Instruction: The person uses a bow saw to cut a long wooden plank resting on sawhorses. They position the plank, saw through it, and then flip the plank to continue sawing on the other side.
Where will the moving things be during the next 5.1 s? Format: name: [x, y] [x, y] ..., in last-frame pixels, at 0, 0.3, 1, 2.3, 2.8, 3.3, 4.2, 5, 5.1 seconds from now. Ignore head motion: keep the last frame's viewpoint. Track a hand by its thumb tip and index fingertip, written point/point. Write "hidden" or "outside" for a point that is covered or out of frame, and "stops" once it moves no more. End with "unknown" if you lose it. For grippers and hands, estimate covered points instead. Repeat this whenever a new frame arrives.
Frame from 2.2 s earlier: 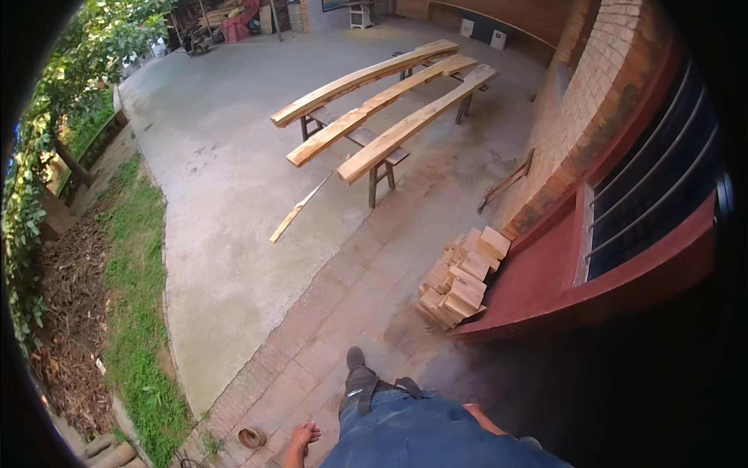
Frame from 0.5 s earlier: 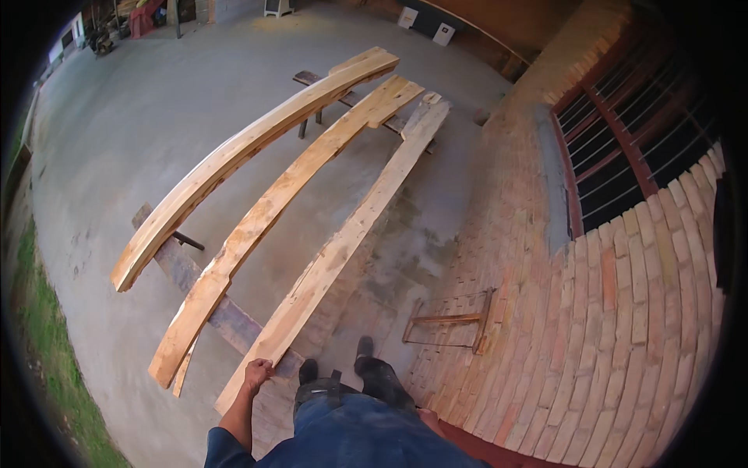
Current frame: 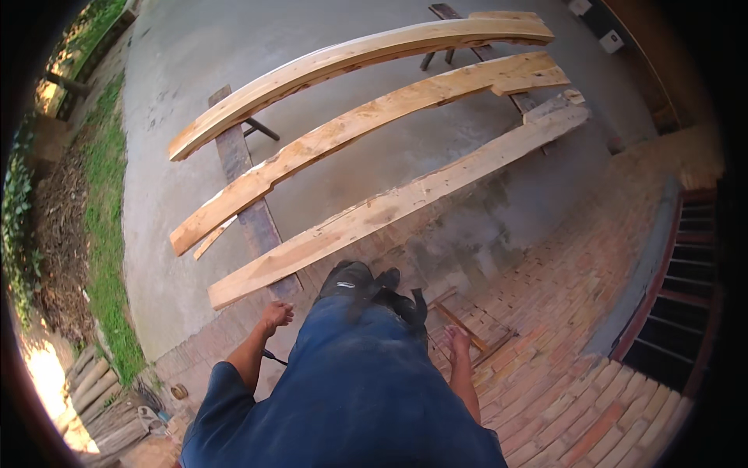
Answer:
long pale wooden plank with bark patches: [415, 195] [415, 195] [409, 214] [465, 144] [465, 144] [465, 144] [419, 206] [452, 177] [455, 179]
knotty golden wooden plank with notched edge: [362, 118] [362, 118] [362, 118] [441, 108] [426, 96] [415, 93] [396, 95] stops
left hand: [293, 304]/[294, 310] [341, 282]/[341, 287] [387, 237]/[367, 215] [343, 163]/[334, 128] [333, 144]/[332, 113] [335, 146]/[330, 113] [370, 159]/[354, 144] [393, 210]/[385, 226] [398, 210]/[390, 227]
right hand: [452, 327]/[449, 326] [478, 306]/[475, 307] [463, 184]/[463, 181] [478, 106]/[473, 121] [501, 99]/[496, 116] [515, 91]/[510, 96] [450, 181]/[462, 187] [459, 185]/[475, 192] [462, 184]/[478, 191]

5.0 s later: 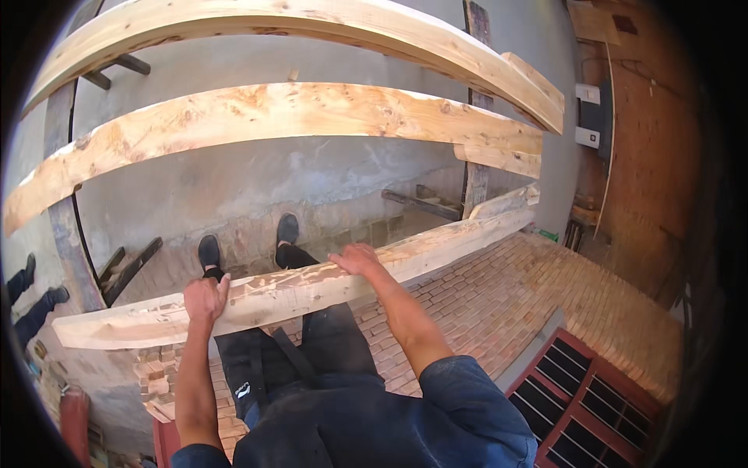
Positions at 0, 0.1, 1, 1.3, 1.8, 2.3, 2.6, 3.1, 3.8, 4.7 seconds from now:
long pale wooden plank with bark patches: [318, 285] [321, 287] [294, 297] [294, 297] [294, 297] [294, 297] [294, 297] [294, 297] [243, 303] [253, 297]
wooden-framed bow saw: hidden hidden [325, 421] [325, 421] [315, 407] [308, 404] [313, 403] [384, 444] [314, 331] [183, 280]
left hand: [226, 276]/[214, 289] [233, 278]/[220, 291] [217, 279]/[207, 265] [137, 306]/[132, 303] [178, 351]/[173, 347] [147, 354]/[143, 354] [160, 363]/[156, 362] [158, 342]/[158, 343] [142, 313]/[134, 301] [164, 292]/[165, 298]
right hand: [328, 256]/[346, 266] [333, 257]/[350, 266] [340, 428]/[342, 426] [274, 429]/[274, 433] [267, 405]/[276, 409] [267, 398]/[269, 398] [300, 383]/[297, 384] outside outside [168, 409]/[174, 411]

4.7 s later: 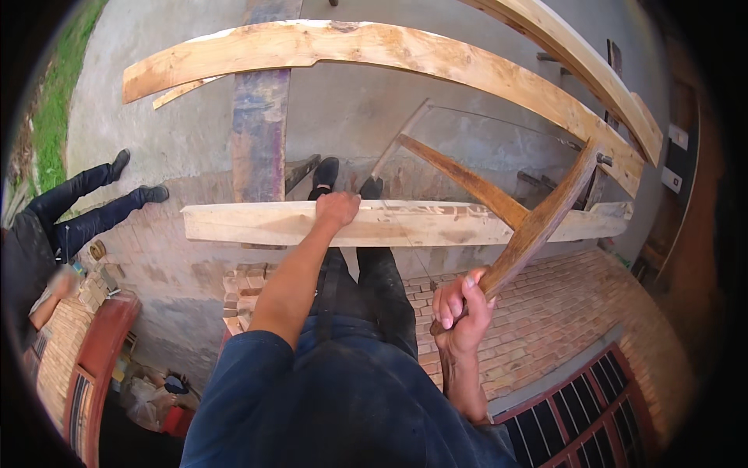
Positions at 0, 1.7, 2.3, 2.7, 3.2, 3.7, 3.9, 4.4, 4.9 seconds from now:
long pale wooden plank with bark patches: [444, 223] [438, 240] [432, 241] [433, 241] [431, 240] [426, 232] stops
wooden-framed bow saw: [465, 179] [442, 202] [447, 207] [445, 205] [445, 207] [432, 191] [443, 204] [434, 200] [444, 211]
left hand: [359, 198]/[348, 206] [375, 222]/[372, 222] [375, 223]/[371, 222] [376, 224]/[372, 223] [374, 224]/[372, 223] [407, 263]/[417, 262] [415, 284]/[429, 289] [413, 289]/[422, 288] [422, 305]/[432, 300]
right hand: [470, 278]/[475, 280] [424, 291]/[430, 304] [427, 295]/[431, 309] [426, 290]/[432, 305] [426, 289]/[430, 305] [416, 262]/[418, 279] [424, 285]/[426, 302] [411, 280]/[416, 299] [425, 305]/[427, 323]

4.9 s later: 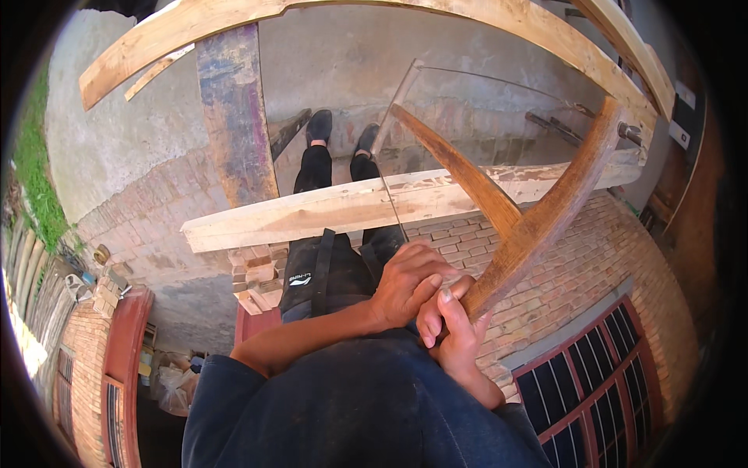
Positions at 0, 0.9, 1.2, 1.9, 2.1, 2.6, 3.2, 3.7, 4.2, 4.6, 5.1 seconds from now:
wooden-framed bow saw: [458, 166] [464, 168] [469, 170] [459, 162] [454, 158] [444, 146] [437, 145] [447, 152] [450, 159] [438, 149] [429, 137]
left hand: [440, 281]/[450, 272] [375, 178]/[374, 179] [376, 180]/[373, 178] [376, 180]/[374, 180] [376, 180]/[373, 180] [377, 180]/[374, 180] [428, 250]/[440, 248] [435, 260]/[441, 261] [438, 270]/[439, 272] [430, 255]/[430, 256] [421, 235]/[431, 226]
right hand: [445, 289]/[449, 308] [451, 309]/[459, 322] [454, 312]/[463, 322] [440, 282]/[447, 300] [438, 277]/[445, 294] [436, 261]/[445, 279] [426, 248]/[430, 265] [437, 263]/[443, 284] [442, 277]/[448, 292] [425, 254]/[434, 267] [419, 223]/[423, 236]

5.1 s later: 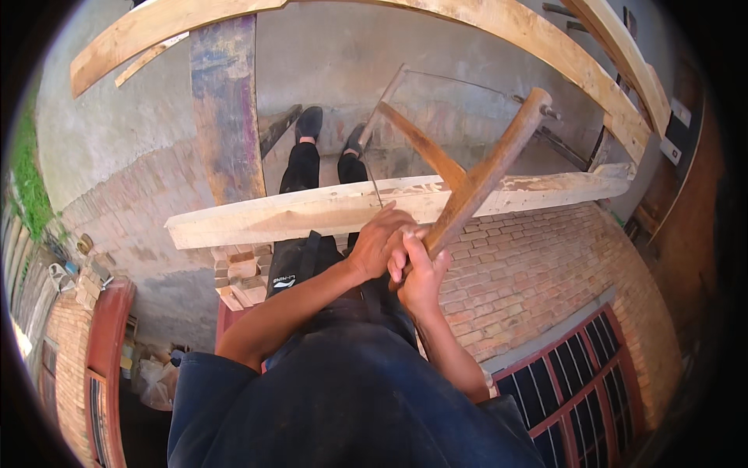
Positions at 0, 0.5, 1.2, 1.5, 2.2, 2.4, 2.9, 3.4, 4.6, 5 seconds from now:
wooden-framed bow saw: [424, 145] [439, 165] [451, 176] [427, 148] [450, 172] [432, 146] [431, 149] [431, 149] [423, 139] [423, 149]
left hand: [410, 244]/[419, 233] [420, 268]/[430, 253] [431, 283]/[440, 265] [419, 256]/[428, 239] [426, 286]/[440, 261] [414, 242]/[428, 225] [417, 253]/[429, 235] [418, 252]/[428, 233] [415, 249]/[420, 232] [380, 222]/[374, 199]
right hand: [410, 233]/[413, 247] [427, 279]/[430, 290] [442, 296]/[444, 312] [415, 240]/[419, 254] [434, 286]/[431, 306] [418, 224]/[416, 244] [424, 240]/[425, 251] [424, 243]/[423, 259] [411, 234]/[415, 246] [413, 239]/[418, 251]

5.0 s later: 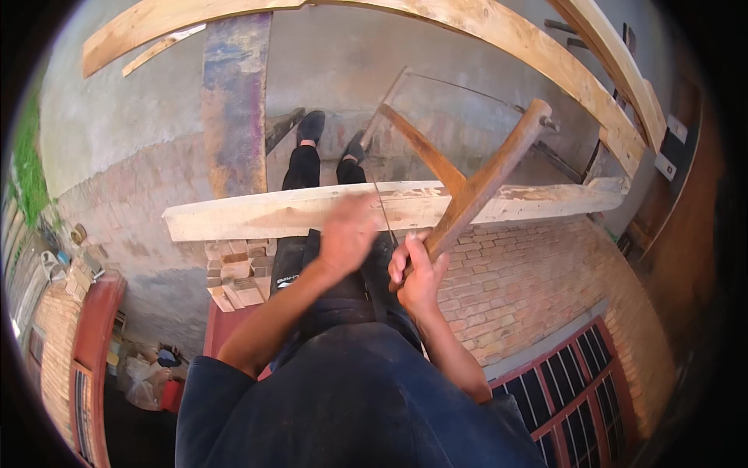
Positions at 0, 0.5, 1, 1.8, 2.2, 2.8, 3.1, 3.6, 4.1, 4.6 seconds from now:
wooden-framed bow saw: [425, 150] [414, 147] [428, 143] [419, 148] [413, 144] [419, 151] [421, 148] [448, 161] [434, 143] [434, 141]
left hand: [379, 222]/[374, 199] [321, 174]/[308, 183] [320, 164]/[306, 174] [327, 169]/[314, 176] [321, 170]/[310, 179] [321, 172]/[308, 180] [319, 173]/[306, 178] [408, 255]/[424, 244] [419, 248]/[417, 226] [415, 248]/[420, 227]
right hand: [413, 237]/[417, 249] [424, 210]/[425, 226] [434, 215]/[433, 227] [432, 212]/[431, 225] [422, 217]/[424, 228] [422, 217]/[423, 228] [420, 219]/[416, 240] [438, 253]/[430, 270] [413, 218]/[411, 246] [410, 213]/[408, 238]

